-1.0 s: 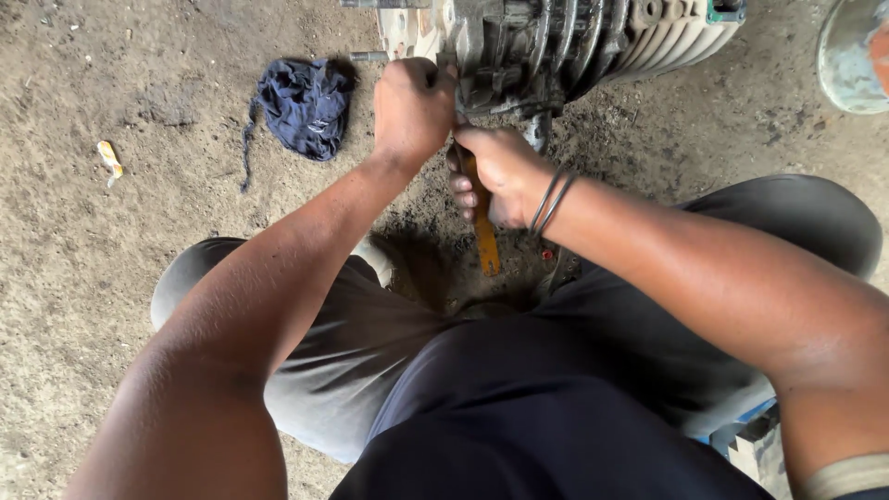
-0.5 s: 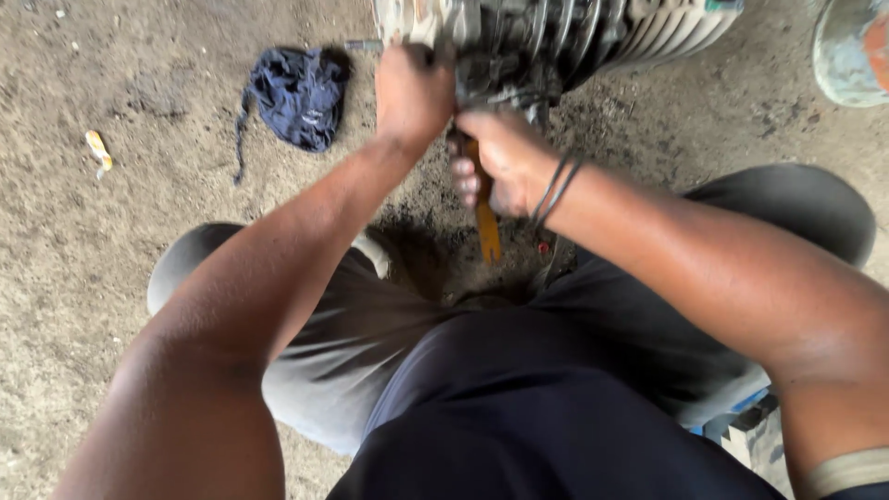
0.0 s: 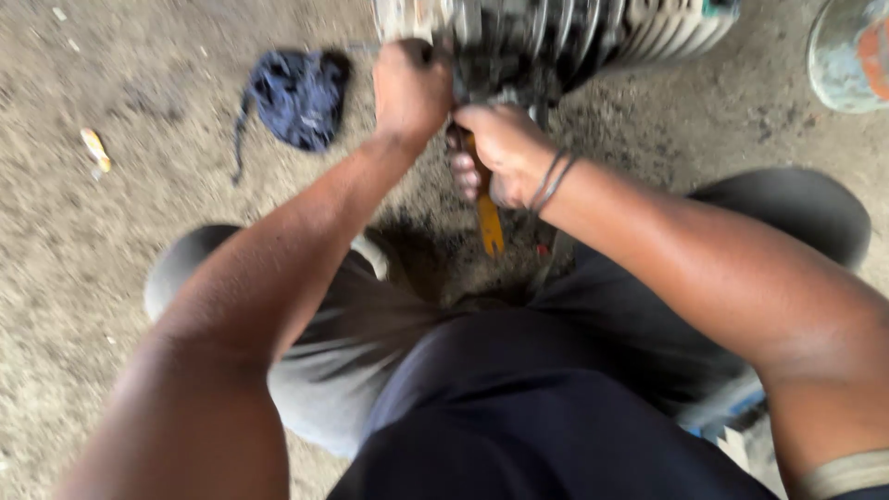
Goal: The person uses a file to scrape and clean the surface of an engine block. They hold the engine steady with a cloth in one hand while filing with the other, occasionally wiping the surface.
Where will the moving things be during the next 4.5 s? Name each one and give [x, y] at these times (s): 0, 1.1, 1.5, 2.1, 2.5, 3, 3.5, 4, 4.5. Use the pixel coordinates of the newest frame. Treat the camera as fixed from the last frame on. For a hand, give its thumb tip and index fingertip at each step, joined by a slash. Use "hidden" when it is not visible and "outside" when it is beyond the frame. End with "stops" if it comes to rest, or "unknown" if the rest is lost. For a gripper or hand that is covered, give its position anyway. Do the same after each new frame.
yellow and gray hacksaw blade: [472, 150] [473, 155] [466, 158] [470, 140] [471, 134] [440, 140] [439, 102] [474, 116] outside
left hand: [445, 40]/[443, 73] [434, 43]/[442, 76] [445, 49]/[449, 87] [436, 21]/[444, 65] [439, 18]/[438, 56] [432, 17]/[425, 48] outside/[428, 11] [448, 3]/[451, 42] outside
right hand: [454, 118]/[457, 143] [450, 118]/[456, 145] [451, 120]/[446, 152] [449, 105]/[453, 132] [448, 96]/[451, 122] [433, 154]/[453, 129] [566, 1]/outside [480, 118]/[450, 32] outside

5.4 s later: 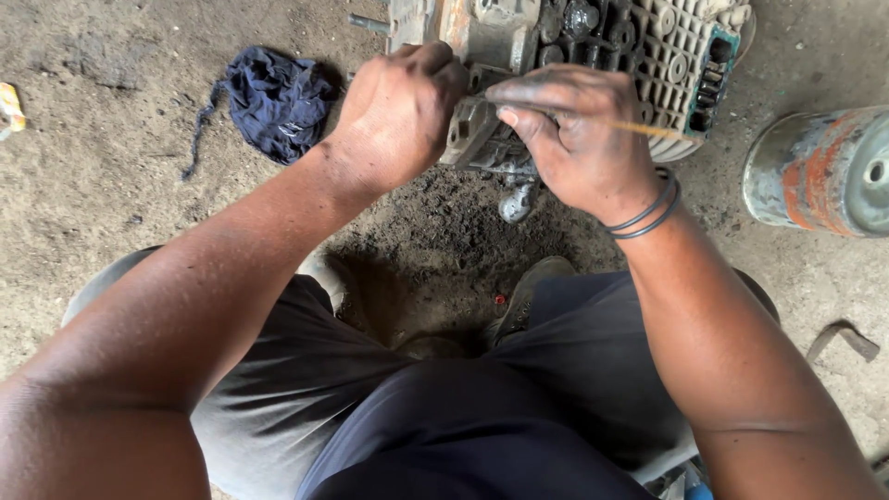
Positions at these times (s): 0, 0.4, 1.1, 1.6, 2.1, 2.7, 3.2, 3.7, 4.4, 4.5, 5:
yellow and gray hacksaw blade: [558, 115] [512, 190] [507, 174] [491, 159] [479, 185] [504, 184] [496, 191] [479, 165] [497, 165] [497, 166] [492, 155]
left hand: [432, 88]/[452, 86] [461, 99]/[468, 85] [457, 95]/[460, 86] [451, 93]/[463, 82] [456, 93]/[468, 74] [454, 105]/[456, 100] [456, 109]/[464, 97] [448, 90]/[456, 85] [452, 90]/[457, 89] [450, 88]/[453, 89] [450, 86]/[456, 76]
right hand: [505, 109]/[500, 101] [486, 153]/[483, 143] [488, 134]/[486, 128] [476, 127]/[472, 116] [474, 138]/[471, 134] [487, 141]/[484, 132] [481, 148]/[477, 140] [468, 138]/[468, 126] [485, 126]/[484, 122] [482, 133]/[477, 126] [484, 115]/[476, 110]

